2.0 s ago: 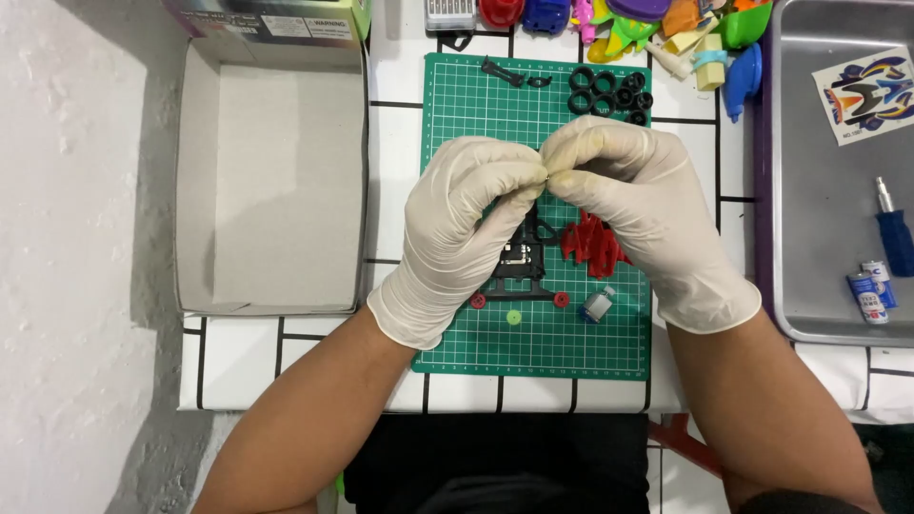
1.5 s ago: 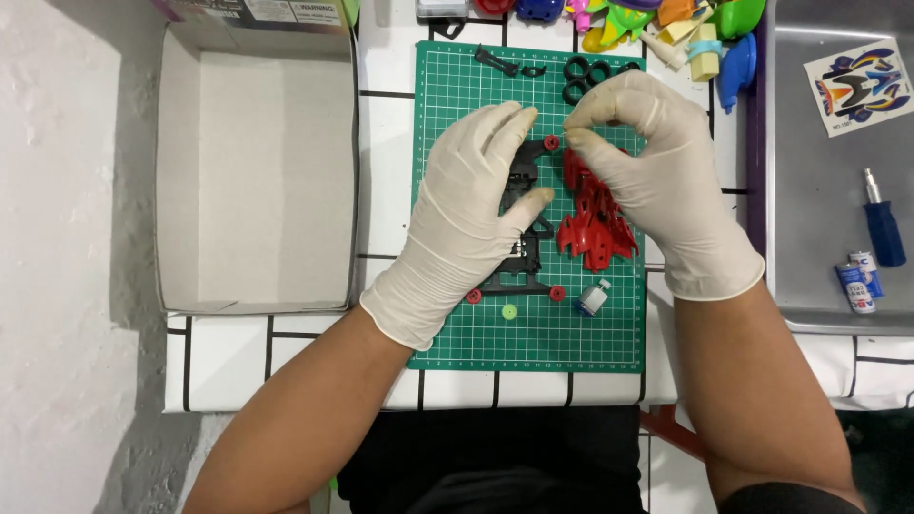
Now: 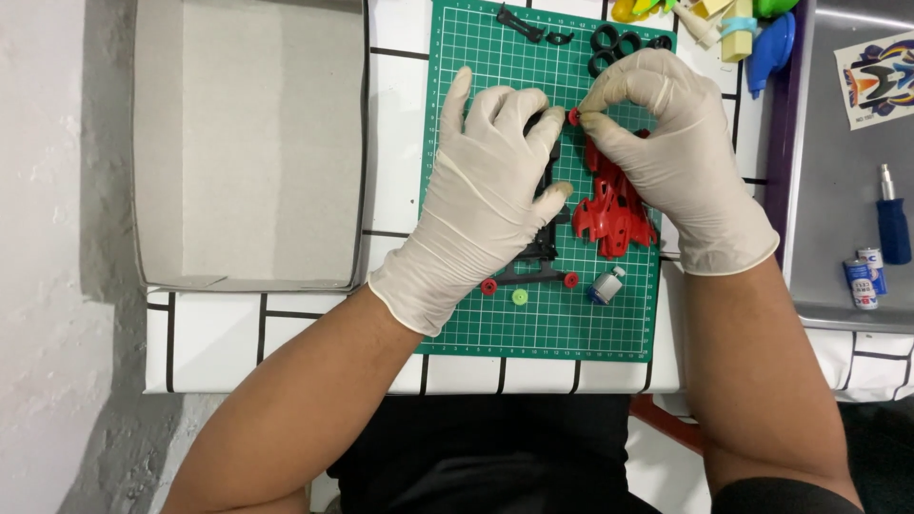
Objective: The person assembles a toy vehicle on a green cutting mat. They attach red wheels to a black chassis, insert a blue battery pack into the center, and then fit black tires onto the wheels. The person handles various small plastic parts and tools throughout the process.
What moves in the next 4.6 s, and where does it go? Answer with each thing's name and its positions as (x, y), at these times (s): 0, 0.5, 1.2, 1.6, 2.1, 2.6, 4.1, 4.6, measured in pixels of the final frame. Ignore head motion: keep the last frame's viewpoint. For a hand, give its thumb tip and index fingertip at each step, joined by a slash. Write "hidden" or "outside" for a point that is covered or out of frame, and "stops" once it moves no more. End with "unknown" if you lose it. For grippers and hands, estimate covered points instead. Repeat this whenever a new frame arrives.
left hand: (565, 189)/(553, 112) (568, 188)/(557, 106) (569, 189)/(560, 104) (566, 189)/(560, 104) (568, 191)/(562, 105) (568, 192)/(564, 106) (419, 94)/(452, 42) (435, 91)/(466, 52)
right hand: (583, 111)/(586, 115) (589, 109)/(585, 114) (585, 115)/(592, 116) (585, 120)/(593, 115) (594, 118)/(588, 118) (606, 112)/(599, 87) (452, 182)/(473, 192) (463, 181)/(485, 184)

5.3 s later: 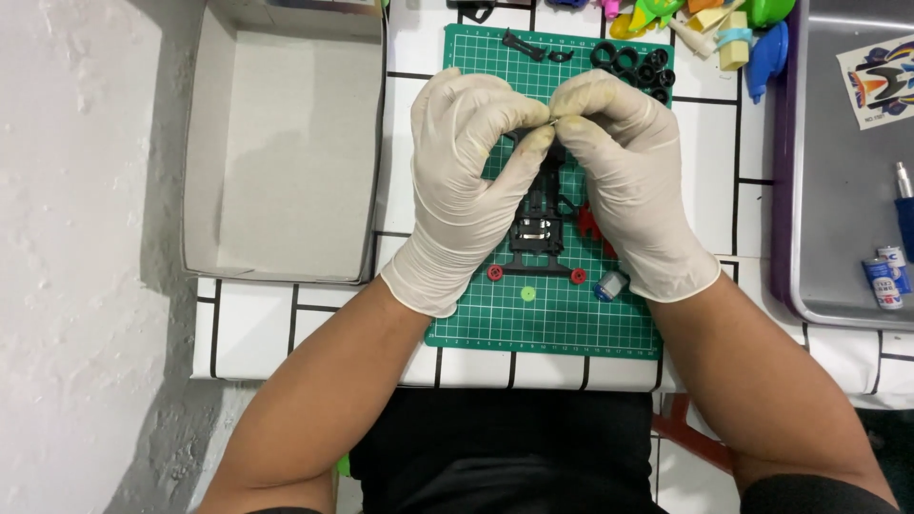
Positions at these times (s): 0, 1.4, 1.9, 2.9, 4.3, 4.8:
small silver screw: (551, 121) (560, 123) (532, 108) (521, 112) stops
left hand: (549, 118)/(540, 117) (539, 124)/(536, 105) (529, 165)/(480, 107) (535, 155)/(501, 110) (539, 155)/(510, 102) (537, 148)/(507, 100)
right hand: (560, 120)/(559, 125) (564, 123)/(570, 120) (532, 103)/(537, 109) (525, 107)/(528, 112) (531, 97)/(532, 107) (532, 101)/(530, 105)

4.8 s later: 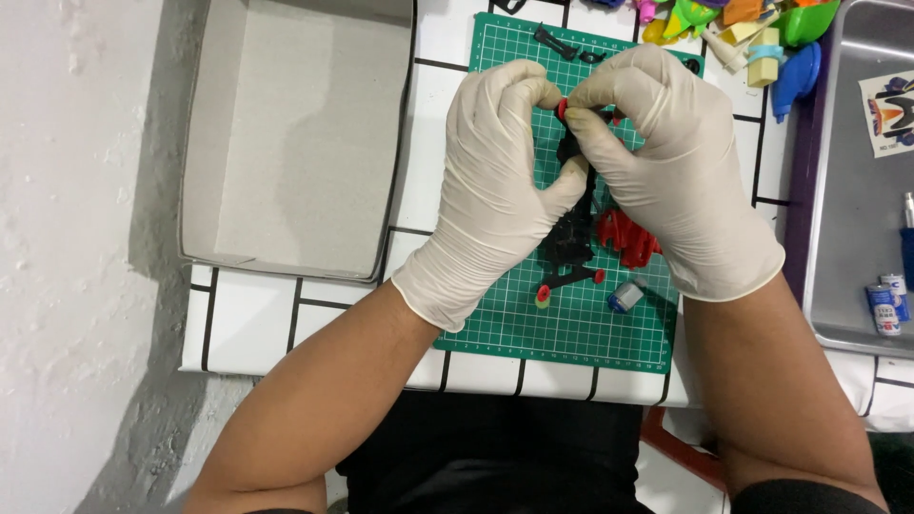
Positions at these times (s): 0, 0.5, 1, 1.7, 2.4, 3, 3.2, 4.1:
black toy car chassis with red rollers: (573, 201) (572, 203) (572, 201) (554, 195) (572, 199) (571, 202) (567, 201) (557, 199)
small silver screw: (564, 110) (563, 111) (561, 110) (522, 110) stops
left hand: (577, 154)/(553, 101) (574, 158)/(552, 99) (572, 159)/(552, 101) (552, 153)/(513, 110) (580, 141)/(539, 75) (577, 141)/(545, 86) (568, 137)/(540, 84) (567, 132)/(534, 87)
right hand: (576, 104)/(576, 108) (569, 106)/(573, 109) (571, 103)/(575, 104) (647, 89)/(660, 107) (643, 100)/(663, 139) (607, 118)/(607, 119) (602, 118)/(601, 119) (591, 118)/(582, 111)

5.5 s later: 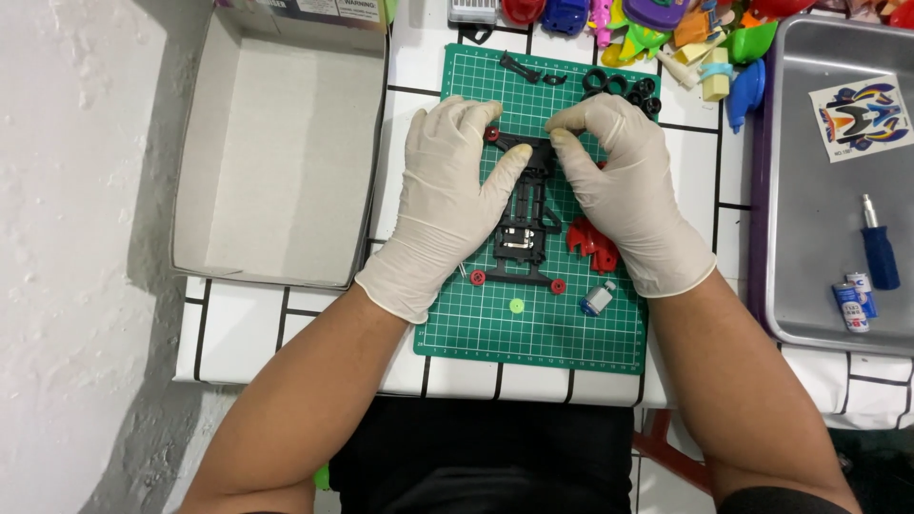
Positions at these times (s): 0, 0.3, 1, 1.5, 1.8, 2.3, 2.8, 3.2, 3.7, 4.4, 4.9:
small silver screw: hidden hidden hidden hidden hidden hidden hidden (556, 231) (556, 278) stops
left hand: (528, 144)/(501, 108) (527, 144)/(499, 111) (518, 136)/(494, 99) (420, 102)/(436, 54) (418, 102)/(438, 56) (422, 104)/(438, 57) (424, 104)/(444, 59) (552, 166)/(541, 119) (547, 270)/(567, 173) stops
right hand: (552, 132)/(542, 127) (559, 131)/(551, 132) (556, 132)/(550, 133) (471, 209)/(463, 201) (459, 216)/(461, 205) (459, 207)/(463, 203) (463, 197)/(469, 201) (565, 229)/(563, 226) (561, 267)/(562, 271) stops

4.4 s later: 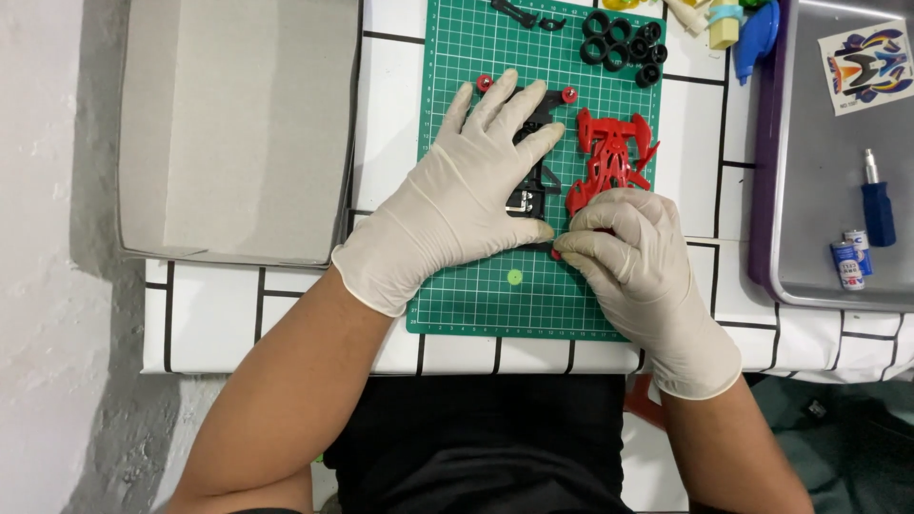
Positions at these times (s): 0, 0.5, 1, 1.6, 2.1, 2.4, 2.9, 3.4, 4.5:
small silver screw: (570, 94) (570, 94) (570, 94) (570, 94) (570, 94) (570, 94) (570, 94) (566, 77) (563, 75)
small silver screw: (556, 250) (556, 251) (554, 251) (561, 252) (558, 251) (557, 251) (562, 251) (576, 235) hidden
left hand: (548, 236)/(558, 129) (550, 238)/(558, 129) (551, 239)/(557, 130) (555, 240)/(558, 131) (550, 239)/(557, 131) (549, 240)/(557, 131) (551, 241)/(557, 130) (576, 225)/(562, 89) (441, 122)/(463, 17)
right hand: (558, 235)/(561, 241) (558, 234)/(563, 243) (555, 237)/(567, 249) (569, 239)/(570, 240) (564, 238)/(569, 244) (562, 240)/(572, 246) (567, 241)/(574, 234) (675, 220)/(669, 262) (489, 162)/(470, 163)

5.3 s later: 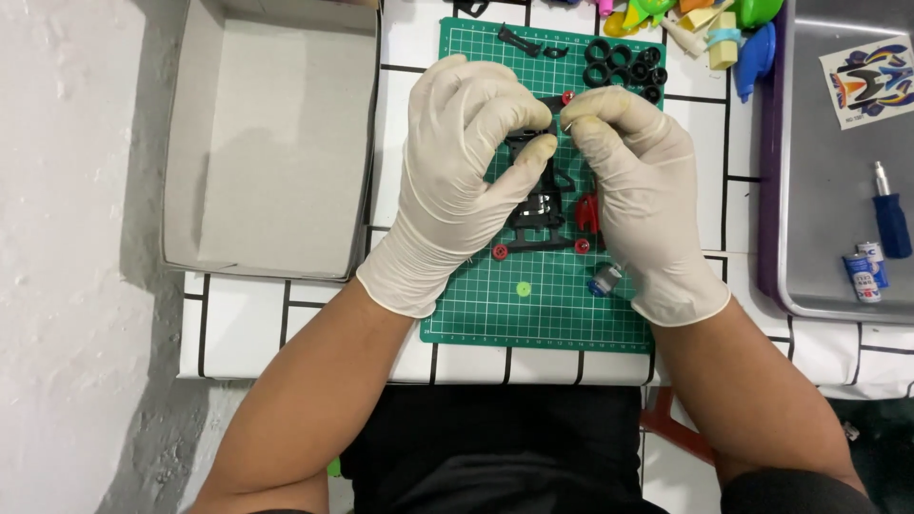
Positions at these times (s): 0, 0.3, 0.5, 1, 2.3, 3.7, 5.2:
small silver screw: (568, 126) (555, 135) (558, 134) (561, 144) (494, 250) hidden hidden
left hand: (550, 125)/(542, 121) (549, 121)/(540, 132) (539, 122)/(538, 134) (553, 128)/(552, 133) (529, 169)/(537, 125) (517, 164)/(531, 120) (520, 169)/(530, 120)
right hand: (576, 120)/(565, 121) (563, 133)/(553, 130) (569, 130)/(563, 116) (563, 149)/(564, 139) (499, 246)/(500, 247) (497, 231)/(509, 252) (498, 246)/(510, 254)

